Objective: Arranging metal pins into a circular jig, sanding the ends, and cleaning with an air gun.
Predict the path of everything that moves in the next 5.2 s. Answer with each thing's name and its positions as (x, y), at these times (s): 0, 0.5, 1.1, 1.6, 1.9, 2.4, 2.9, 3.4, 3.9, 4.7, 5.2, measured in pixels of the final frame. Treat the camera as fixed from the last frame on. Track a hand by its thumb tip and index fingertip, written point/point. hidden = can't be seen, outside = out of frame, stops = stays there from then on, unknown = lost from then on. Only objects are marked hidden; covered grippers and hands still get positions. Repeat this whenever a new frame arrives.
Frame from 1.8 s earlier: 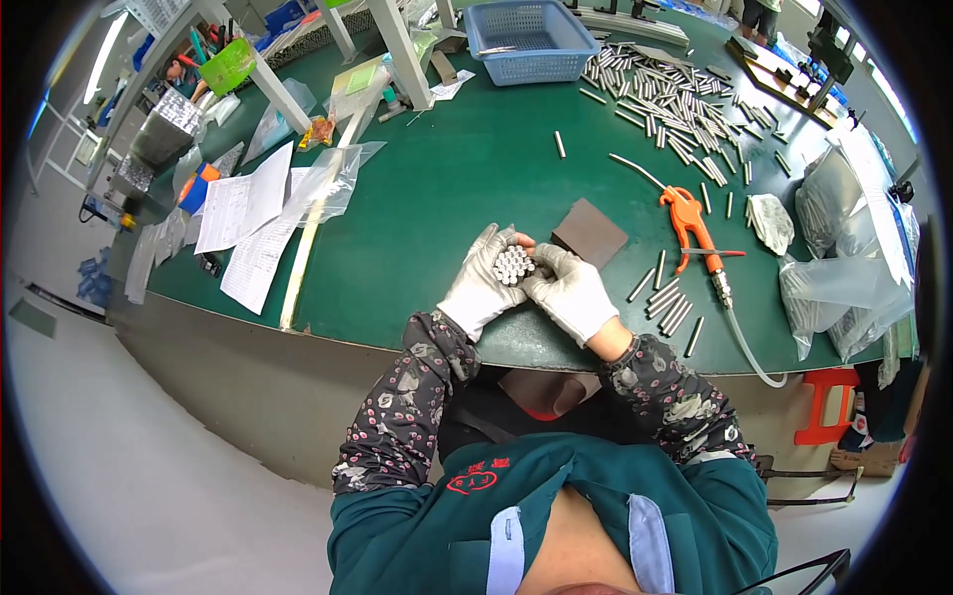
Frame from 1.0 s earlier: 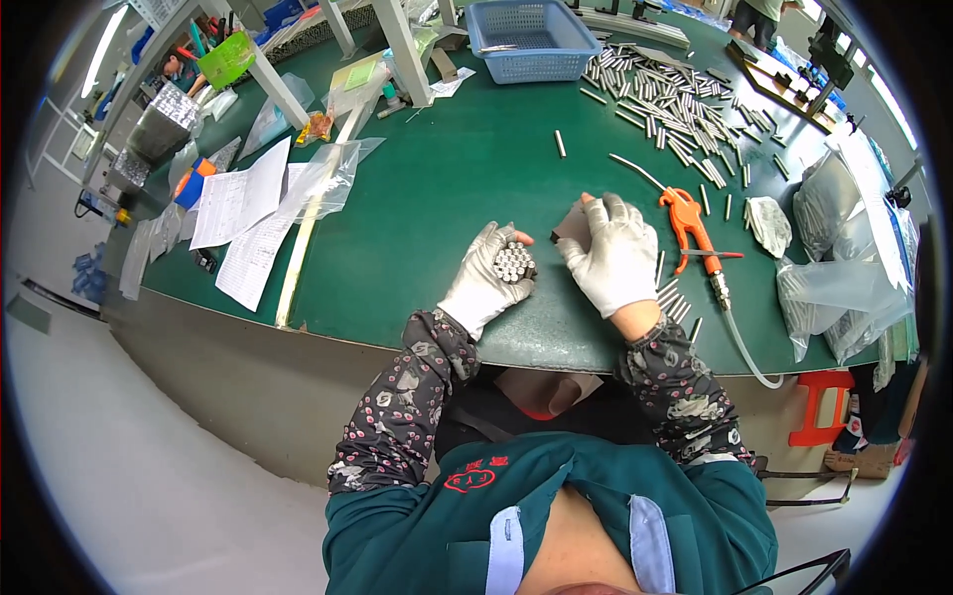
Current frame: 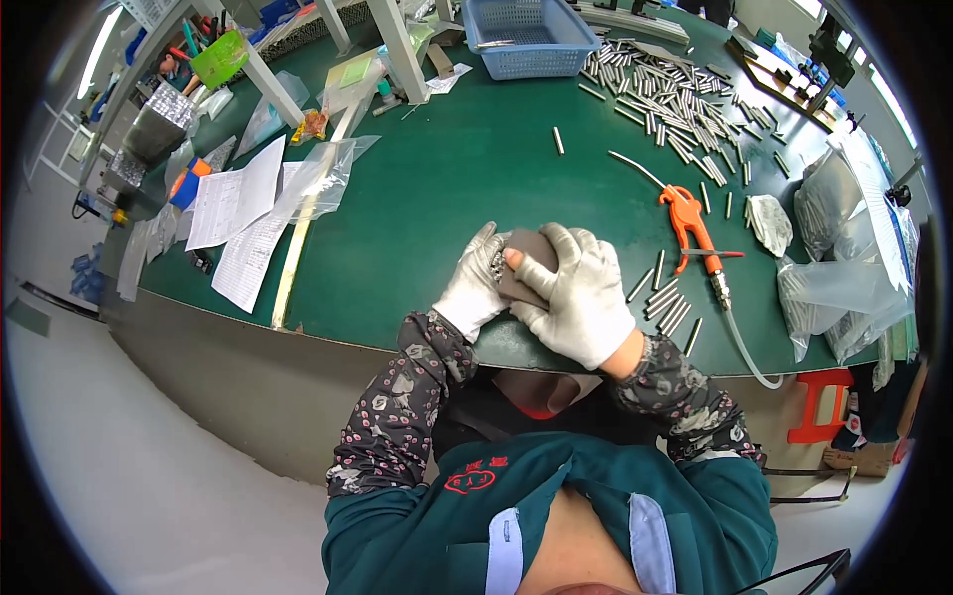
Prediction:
brown sanding block: (532, 268) (530, 264) (556, 250) (574, 230) stops
thin file with red handle: (713, 253) (713, 253) (713, 253) (713, 253) (713, 253) (713, 253) (713, 253) (704, 253) (574, 258) (539, 263) (567, 256)
left hand: (537, 288)/(529, 246) (535, 287)/(529, 252) (530, 289)/(524, 257) (519, 291)/(512, 237) (527, 295)/(518, 249) (521, 291)/(514, 250) (523, 295)/(516, 254) (518, 293)/(517, 256) (522, 298)/(519, 262) (523, 299)/(521, 254) (525, 306)/(525, 260)
right hand: (523, 298)/(517, 256) (521, 302)/(514, 263) (548, 287)/(550, 234) (564, 240)/(572, 204) (528, 254)/(533, 249) (526, 252)/(538, 255) (633, 234)/(639, 212) (712, 264)/(719, 253) (591, 267)/(589, 253) (553, 269)/(551, 258) (579, 260)/(577, 249)

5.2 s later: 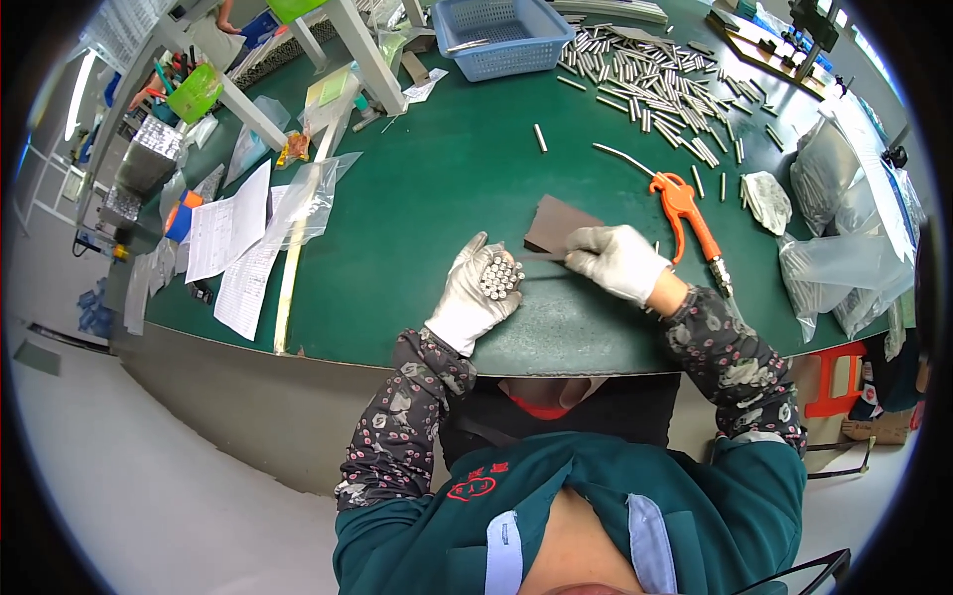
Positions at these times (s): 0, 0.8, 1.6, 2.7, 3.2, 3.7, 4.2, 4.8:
brown sanding block: (561, 228) (561, 228) (532, 256) (537, 245) (562, 221) (547, 256) (540, 257) (537, 255)
thin file with red handle: (555, 257) (736, 215) (738, 249) stops
left hand: (520, 310)/(516, 264) (516, 300)/(512, 262) (520, 300)/(513, 262) (523, 295)/(504, 238) (519, 294)/(509, 232) (513, 289)/(504, 226) (508, 294)/(503, 240) (507, 294)/(503, 243)
right hand: (569, 259)/(567, 248) (747, 228)/(745, 220) (543, 301)/(515, 246) (538, 287)/(524, 227) (560, 253)/(556, 201) (540, 286)/(537, 241) stops

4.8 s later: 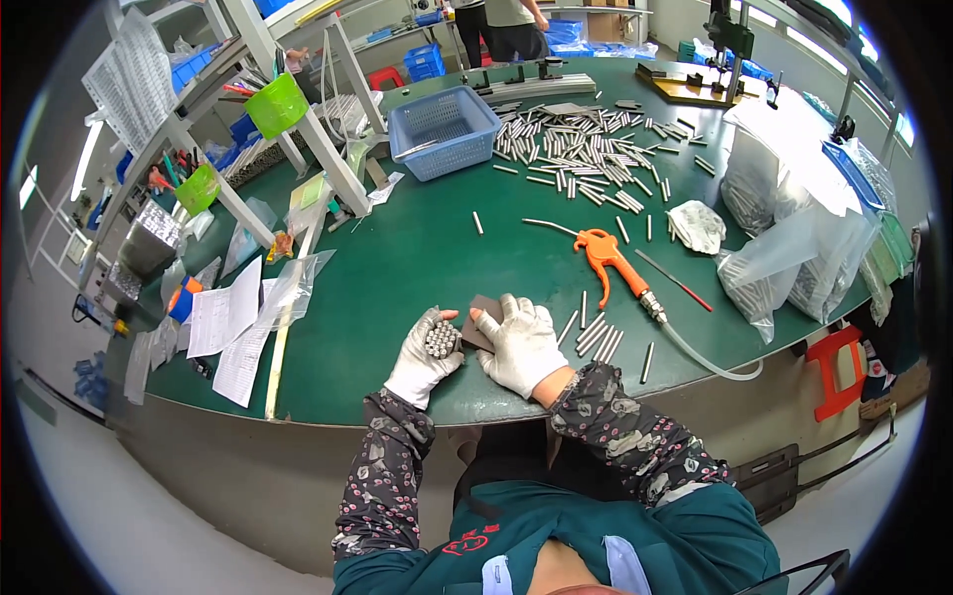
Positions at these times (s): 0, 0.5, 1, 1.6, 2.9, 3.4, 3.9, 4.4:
bundle of metal pins: (441, 339) (446, 341) (463, 335) (457, 350) (457, 345) (459, 345) (460, 345) (466, 343)
brown sanding block: (485, 323) (489, 323) (499, 314) (508, 314) (508, 314) (497, 330) (500, 299) (487, 282)
left hand: (464, 360)/(455, 316) (465, 360)/(458, 318) (487, 355)/(472, 310) (485, 364)/(464, 327) (480, 365)/(462, 330) (478, 365)/(461, 320) (481, 369)/(460, 315) (488, 370)/(460, 312)
right hand: (485, 351)/(478, 312) (490, 352)/(482, 311) (492, 333)/(484, 300) (478, 339)/(468, 330) (491, 329)/(488, 310) (492, 354)/(505, 294) (504, 331)/(493, 288) (483, 307)/(475, 276)

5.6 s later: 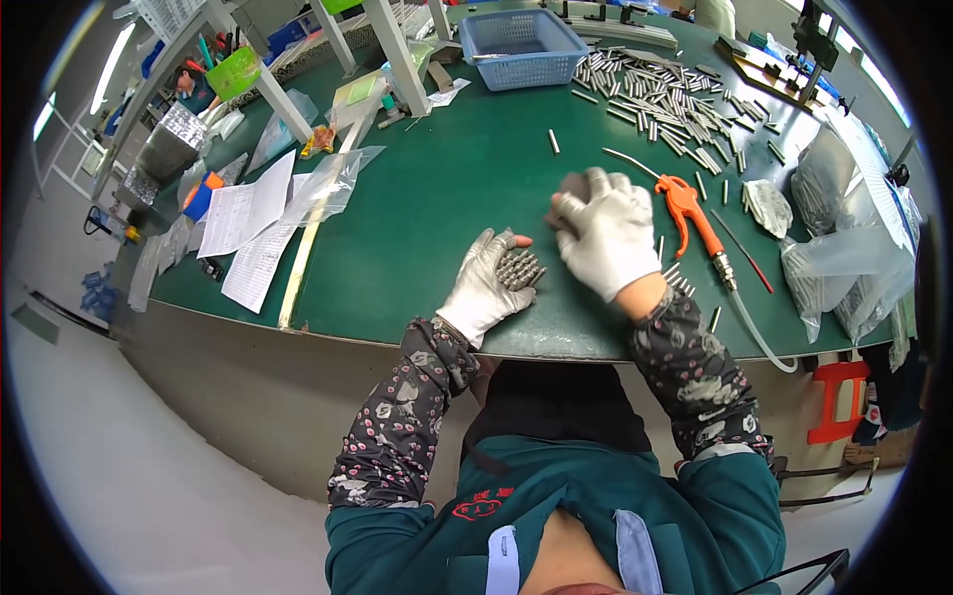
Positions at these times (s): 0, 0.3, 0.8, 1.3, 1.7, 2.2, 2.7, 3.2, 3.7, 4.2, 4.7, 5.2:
bundle of metal pins: (518, 269) (515, 271) (500, 279) (494, 278) (493, 286) (526, 270) stops
brown sanding block: (581, 207) (602, 225) (602, 225) (602, 225) (602, 225) (602, 225) (602, 225) (602, 225) (602, 225) (597, 221) (567, 223) (608, 228)
left hand: (531, 298)/(517, 238) (533, 301)/(523, 249) (528, 317)/(512, 247) (522, 317)/(500, 251) (518, 321)/(504, 258) (551, 310)/(543, 248) (548, 311)/(537, 247) (550, 303)/(532, 236) (547, 294)/(535, 240) (541, 301)/(532, 250) (543, 305)/(548, 267) (539, 305)/(524, 234)
right hand: (561, 238)/(557, 207) (545, 292)/(552, 238) (500, 302)/(501, 259) (496, 299)/(494, 256) (496, 309)/(493, 261) (522, 289)/(533, 250) (518, 287)/(532, 245) (520, 288)/(531, 243) (535, 279)/(533, 246) (584, 248)/(582, 201) (556, 259)/(546, 221) (538, 258)/(533, 252)

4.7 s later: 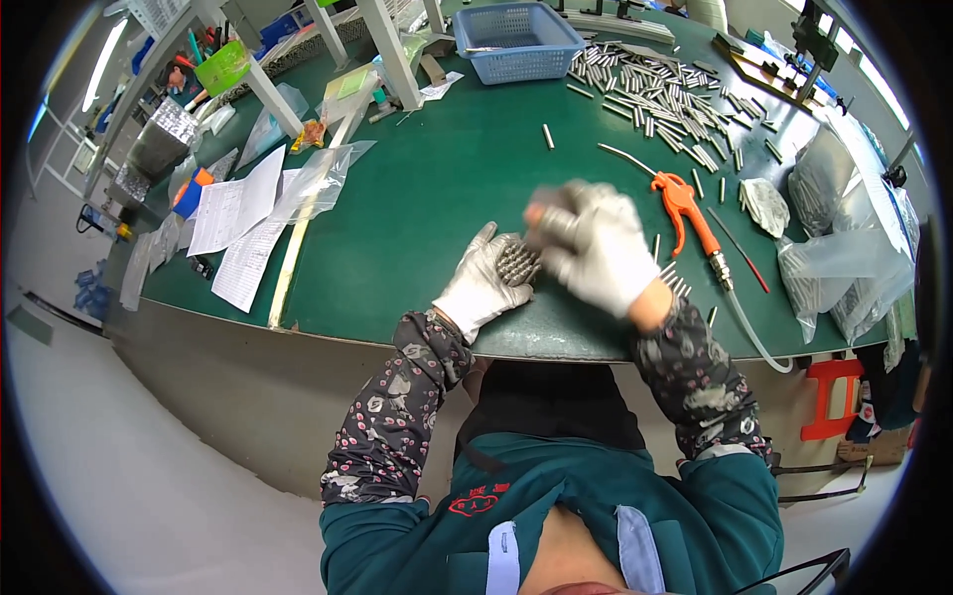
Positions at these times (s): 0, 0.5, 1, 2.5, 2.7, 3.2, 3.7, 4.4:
brown sanding block: (563, 220) (604, 226) (604, 226) (542, 259) (585, 210) (587, 229) stops
left hand: (537, 303)/(542, 264) (533, 302)/(518, 230) (535, 291)/(535, 258) (538, 293)/(534, 251) (532, 299)/(533, 253) (527, 305)/(531, 260) (539, 298)/(525, 243) (541, 303)/(524, 226)
right hand: (551, 257)/(541, 218) (533, 256)/(527, 249) (535, 249)/(537, 245) (548, 287)/(525, 236) (572, 247)/(565, 194) (566, 266)/(564, 220) (529, 283)/(529, 248) (523, 284)/(523, 248)

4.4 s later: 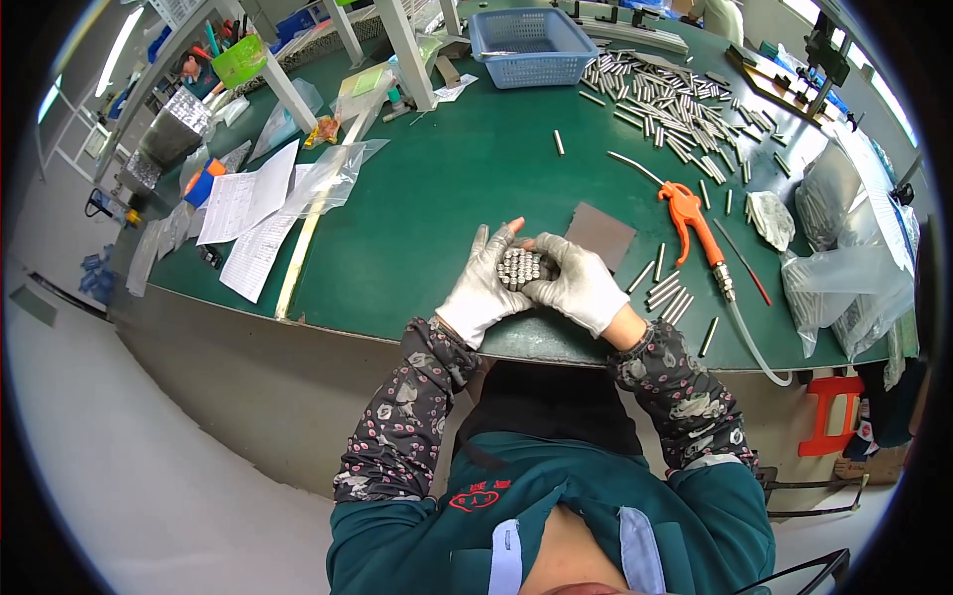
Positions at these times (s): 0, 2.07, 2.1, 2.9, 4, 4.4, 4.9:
bundle of metal pins: (520, 268) (527, 270) (524, 270) (516, 272) (501, 277) stops
brown sanding block: (600, 237) (582, 207) (572, 213) (595, 227) stops
left hand: (545, 306)/(531, 229) (538, 295)/(518, 215) (535, 295)/(514, 213) (539, 306)/(513, 211) (530, 310)/(514, 220) (529, 302)/(530, 261) (535, 297)/(532, 240)
right hand: (527, 287)/(529, 252) (552, 247)/(555, 204) (558, 240)/(563, 197) (523, 292)/(516, 257) (516, 280)/(517, 253) (509, 268)/(504, 261) (520, 266)/(522, 256)

